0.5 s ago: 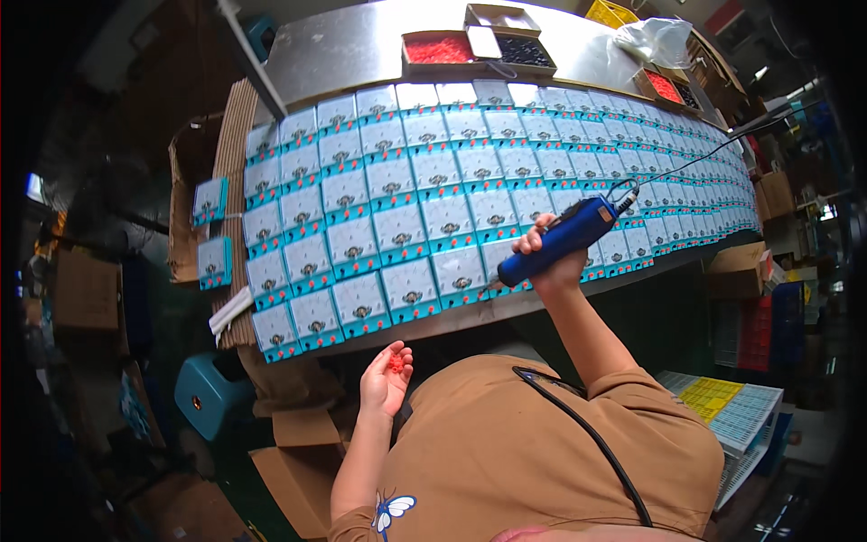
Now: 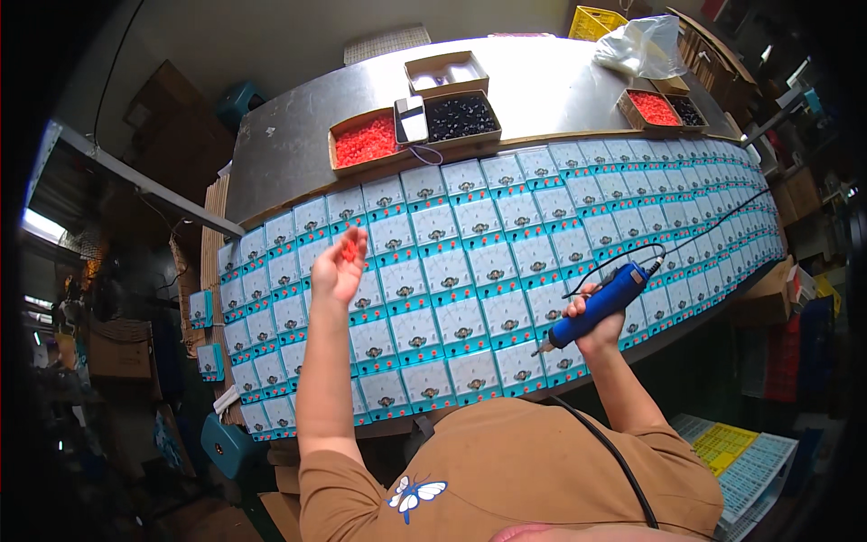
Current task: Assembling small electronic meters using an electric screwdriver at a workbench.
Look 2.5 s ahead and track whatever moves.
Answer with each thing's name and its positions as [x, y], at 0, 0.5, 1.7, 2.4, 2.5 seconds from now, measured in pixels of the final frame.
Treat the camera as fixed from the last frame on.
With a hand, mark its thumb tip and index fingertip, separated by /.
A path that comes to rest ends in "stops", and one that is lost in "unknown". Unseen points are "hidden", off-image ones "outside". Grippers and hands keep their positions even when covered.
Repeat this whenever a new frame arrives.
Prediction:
blue electric screwdriver: [599, 305] [606, 309] [716, 199] [670, 110] [667, 111]
left hand: [340, 239]/[353, 228] [408, 187]/[387, 169] [469, 319]/[466, 281] [592, 260]/[578, 228] [592, 260]/[578, 228]
right hand: [609, 285]/[591, 291] [613, 293]/[599, 294] [710, 192]/[713, 188] [675, 113]/[675, 106] [672, 112]/[670, 105]

